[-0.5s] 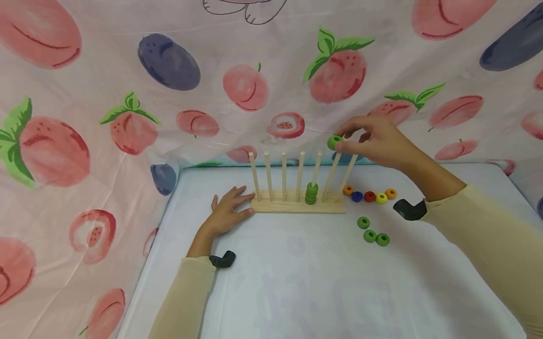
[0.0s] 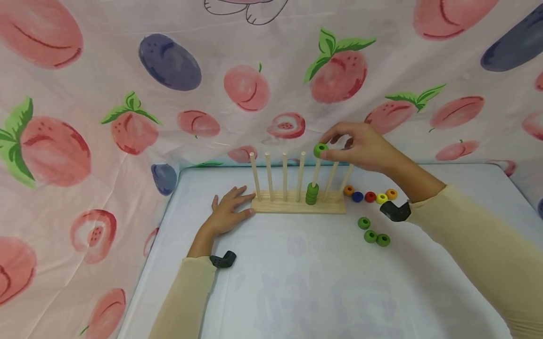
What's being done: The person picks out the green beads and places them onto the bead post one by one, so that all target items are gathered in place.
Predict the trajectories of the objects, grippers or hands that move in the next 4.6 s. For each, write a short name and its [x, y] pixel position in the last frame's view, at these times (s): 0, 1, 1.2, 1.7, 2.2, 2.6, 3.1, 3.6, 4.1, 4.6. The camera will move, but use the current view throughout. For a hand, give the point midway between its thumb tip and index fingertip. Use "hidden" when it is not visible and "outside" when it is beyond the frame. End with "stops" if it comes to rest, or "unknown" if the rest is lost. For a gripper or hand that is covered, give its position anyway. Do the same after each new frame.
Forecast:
green wooden bead: [321, 150] [320, 152] [320, 152] [314, 184] stops
right hand: [322, 151] [322, 153] [322, 153] [327, 155] [344, 166] [355, 181] [360, 201] [361, 216] stops

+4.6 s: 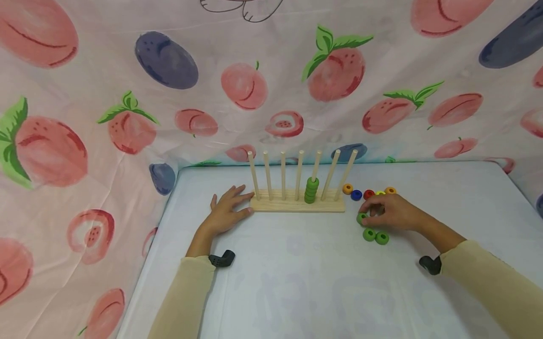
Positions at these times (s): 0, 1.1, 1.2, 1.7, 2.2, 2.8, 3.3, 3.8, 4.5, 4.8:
green wooden bead: [362, 218] [362, 210] [361, 208] [367, 190] [372, 172] [369, 146] [341, 138] [320, 146] [319, 152] [320, 153]
right hand: [362, 218] [362, 211] [363, 209] [367, 193] [371, 173] [369, 148] [341, 140] [320, 148] [319, 155] [320, 155]

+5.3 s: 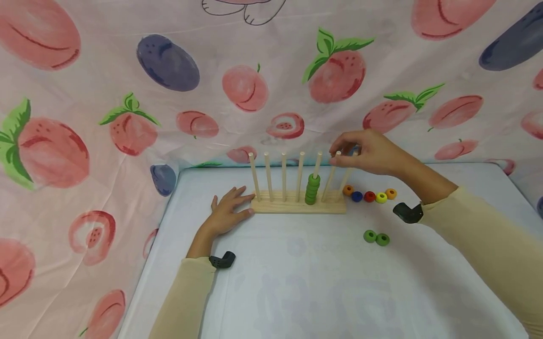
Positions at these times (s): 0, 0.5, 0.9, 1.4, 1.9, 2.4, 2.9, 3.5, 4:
green wooden bead: [370, 236] [370, 236] [370, 236] [370, 236] [369, 236] [369, 236] [369, 234] [372, 202] [370, 154]
right hand: [333, 159] [358, 174] [367, 195] [369, 225] [369, 236] [369, 236] [369, 235] [372, 205] [369, 157]

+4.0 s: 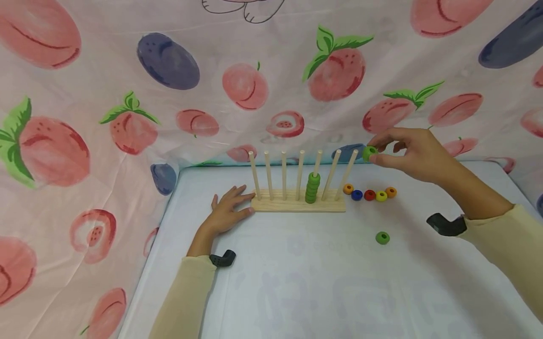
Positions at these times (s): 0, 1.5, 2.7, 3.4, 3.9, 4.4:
green wooden bead: [370, 153] [318, 155] [316, 172] stops
green wooden bead: [383, 238] [383, 238] [383, 238] [382, 236] [377, 198] [361, 138]
right hand: [369, 156] [320, 153] [374, 224] [379, 238] [374, 201] [357, 143]

